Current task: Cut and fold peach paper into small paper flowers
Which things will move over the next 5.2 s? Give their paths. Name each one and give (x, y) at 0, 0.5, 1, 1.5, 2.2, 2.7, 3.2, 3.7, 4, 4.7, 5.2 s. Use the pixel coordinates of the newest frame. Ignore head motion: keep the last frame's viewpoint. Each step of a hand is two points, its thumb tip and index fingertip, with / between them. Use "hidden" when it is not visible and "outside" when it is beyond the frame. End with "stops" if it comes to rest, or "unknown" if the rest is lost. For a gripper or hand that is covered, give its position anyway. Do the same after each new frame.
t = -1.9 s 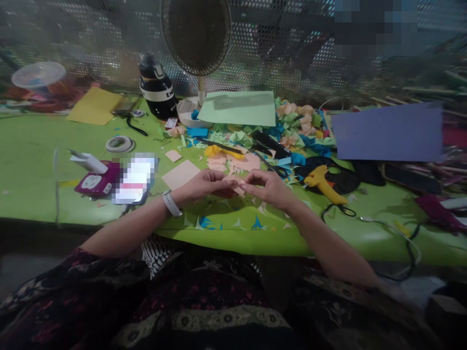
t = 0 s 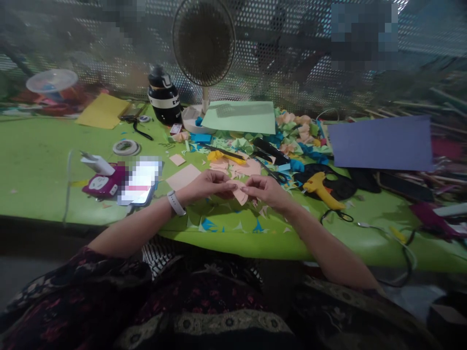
folded peach paper piece: (240, 195) (239, 193) (239, 193) (238, 193) (238, 192) (237, 192) (234, 185) (232, 182) (232, 181) (226, 163) (231, 172)
left hand: (239, 187)/(232, 191) (240, 187)/(233, 194) (241, 189)/(232, 195) (240, 187)/(232, 195) (238, 188)/(230, 192) (238, 188)/(228, 191) (234, 185)/(226, 190) (234, 181)/(225, 187) (233, 180)/(226, 186) (226, 164)/(223, 171) (232, 179)/(227, 182)
right hand: (239, 190)/(245, 194) (238, 186)/(245, 190) (238, 186)/(244, 192) (238, 187)/(243, 192) (238, 186)/(244, 191) (237, 187)/(242, 191) (279, 151)/(284, 156) (269, 154)/(268, 144) (269, 153)/(268, 144) (227, 166)/(236, 172) (236, 177)/(246, 181)

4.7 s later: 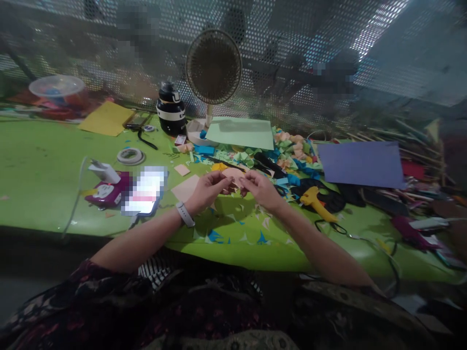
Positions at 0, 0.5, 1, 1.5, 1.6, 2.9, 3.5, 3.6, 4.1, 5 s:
folded peach paper piece: (233, 176) (240, 184) (237, 184) (235, 181) (233, 181) (233, 214) stops
black stapler: (268, 163) (268, 163) (267, 160) (275, 152) (277, 152) (245, 210) (243, 209) (241, 208) (252, 208) (248, 208)
left hand: (236, 178)/(230, 184) (240, 191)/(233, 194) (237, 190)/(230, 193) (232, 184)/(227, 186) (231, 183)/(227, 185) (230, 211)/(226, 213) stops
right hand: (235, 179)/(242, 185) (244, 190)/(253, 193) (262, 165)/(264, 158) (283, 157)/(281, 150) (282, 160)/(281, 153) (225, 181)/(225, 180) (233, 188)/(230, 189) (237, 207)/(236, 209) (243, 222)/(238, 217) (246, 192)/(242, 185)

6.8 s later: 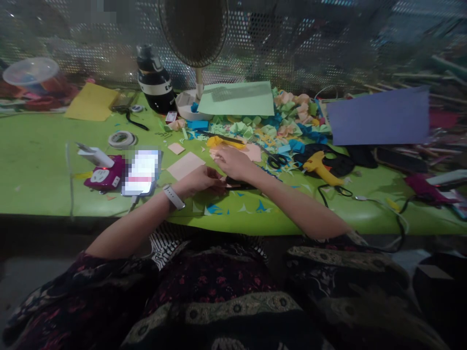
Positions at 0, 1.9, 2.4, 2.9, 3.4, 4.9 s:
folded peach paper piece: (225, 182) (224, 181) (226, 180) (231, 171) (227, 166) (228, 164)
black stapler: (244, 183) hidden (244, 175) (269, 119) (258, 125) (263, 127)
left hand: (229, 184)/(223, 184) (239, 151)/(242, 143) (228, 185)/(230, 178) (229, 175)/(222, 181) (227, 167)/(225, 170) (225, 167)/(224, 167)

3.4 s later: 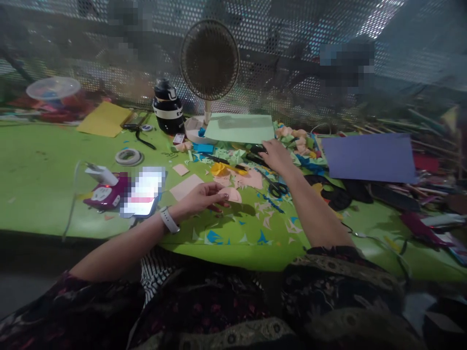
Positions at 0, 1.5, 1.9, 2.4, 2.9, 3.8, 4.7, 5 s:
right hand: (259, 153)/(259, 146) (236, 198)/(231, 192) (237, 197)/(232, 191) (237, 198)/(231, 192) (237, 199)/(231, 192) (237, 203)/(230, 197) stops

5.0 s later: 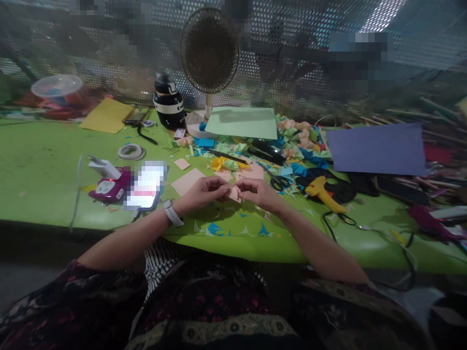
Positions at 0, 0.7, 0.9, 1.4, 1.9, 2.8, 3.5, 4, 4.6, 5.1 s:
folded peach paper piece: (234, 193) (233, 195) (232, 192) (231, 193) (230, 194) (227, 194) (227, 192) (227, 198) (227, 188) (227, 181)
left hand: (231, 190)/(230, 192) (231, 191)/(231, 191) (230, 189)/(230, 185) (230, 189)/(231, 178) (231, 190)/(232, 180) (232, 205)/(234, 184) (232, 193)/(232, 182) (233, 200)/(232, 186) (227, 184)/(233, 174) (223, 182)/(228, 173)
right hand: (239, 196)/(230, 190) (236, 198)/(230, 193) (234, 197)/(229, 192) (232, 197)/(229, 198) (230, 197)/(232, 199) (230, 202)/(226, 198) (232, 194)/(233, 195) (226, 194)/(233, 203) (234, 189)/(235, 194) (232, 187)/(233, 192)

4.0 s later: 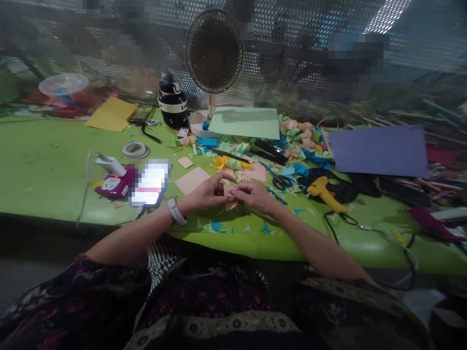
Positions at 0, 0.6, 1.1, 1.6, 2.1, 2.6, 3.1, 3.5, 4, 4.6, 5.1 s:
folded peach paper piece: (230, 196) (230, 186) (231, 180) (233, 183) (232, 183) (229, 179) (228, 178) (226, 178) (226, 177) (230, 178) (232, 177)
left hand: (236, 198)/(235, 184) (231, 182)/(236, 172) (227, 180)/(232, 171) (227, 182)/(232, 178) (229, 185)/(233, 177) (229, 183)/(230, 171) (229, 183)/(231, 168) (226, 180)/(227, 168) (226, 177)/(225, 167) (227, 182)/(228, 174) (226, 182)/(231, 178)
right hand: (229, 192)/(236, 201) (237, 188)/(238, 192) (236, 186)/(236, 190) (237, 185)/(236, 188) (236, 186)/(236, 179) (239, 184)/(231, 178) (236, 185)/(228, 179) (229, 191)/(223, 175) (229, 189)/(225, 169) (238, 183)/(235, 180) (237, 182)/(235, 183)

